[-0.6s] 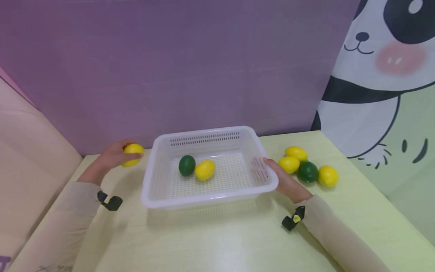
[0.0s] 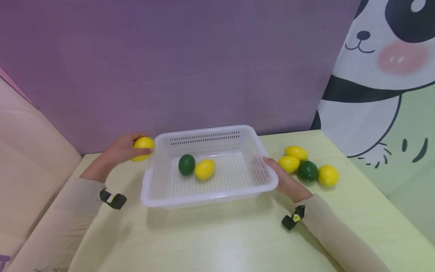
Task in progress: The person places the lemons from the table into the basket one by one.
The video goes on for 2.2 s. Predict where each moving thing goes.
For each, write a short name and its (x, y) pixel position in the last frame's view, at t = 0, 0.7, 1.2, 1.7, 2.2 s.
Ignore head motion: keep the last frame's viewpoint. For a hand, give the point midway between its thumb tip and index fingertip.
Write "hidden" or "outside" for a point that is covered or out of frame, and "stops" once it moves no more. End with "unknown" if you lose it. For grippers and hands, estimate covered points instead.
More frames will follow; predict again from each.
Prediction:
yellow lemon: (142, 149) (163, 142) (180, 142) (193, 143) (207, 147)
left hand: (153, 144) (173, 140) (189, 140) (203, 142) (216, 147)

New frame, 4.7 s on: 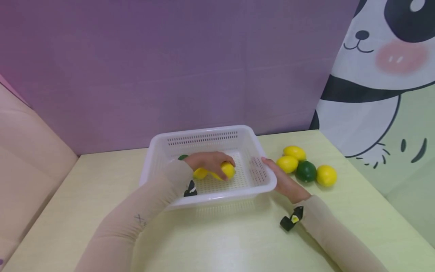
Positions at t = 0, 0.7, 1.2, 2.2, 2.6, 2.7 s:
left hand: (232, 174) (231, 176) (231, 175) (229, 164) (226, 155) (225, 153)

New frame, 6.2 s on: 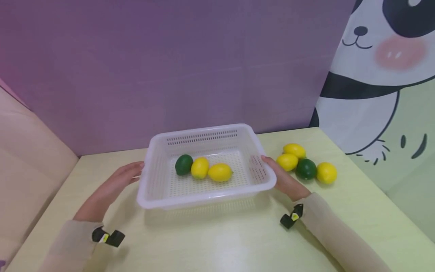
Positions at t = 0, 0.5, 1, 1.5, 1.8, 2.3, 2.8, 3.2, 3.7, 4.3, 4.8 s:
left hand: (147, 164) (151, 173) (154, 176) (158, 178) (158, 179) (158, 178) (158, 176) stops
right hand: (257, 154) (257, 154) (257, 153) (259, 152) (264, 150) (276, 145) (284, 143) (300, 141) (315, 145) (325, 158) (323, 169)

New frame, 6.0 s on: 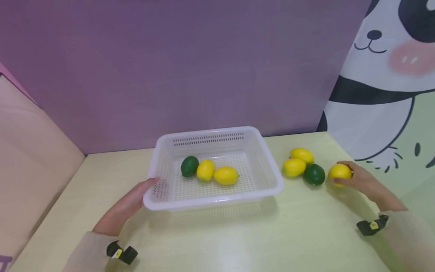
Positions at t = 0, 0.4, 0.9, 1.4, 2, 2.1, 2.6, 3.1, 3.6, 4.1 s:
yellow lemon: (340, 175) (339, 169) (333, 163) (324, 161) (311, 156) (309, 156) (298, 152) (289, 147) (275, 142) (259, 138)
right hand: (336, 170) (336, 163) (329, 157) (318, 155) (305, 151) (304, 150) (293, 147) (283, 143) (270, 139) (253, 137)

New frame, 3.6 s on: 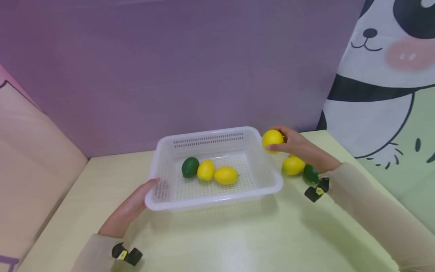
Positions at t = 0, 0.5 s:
yellow lemon: (273, 141) (256, 138)
right hand: (269, 138) (252, 136)

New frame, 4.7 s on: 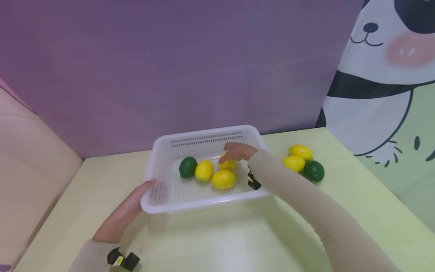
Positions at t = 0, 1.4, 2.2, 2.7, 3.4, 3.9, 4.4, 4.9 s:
right hand: (223, 156) (261, 131) (298, 141) (310, 151) (310, 161) (311, 166) (311, 166) (314, 161)

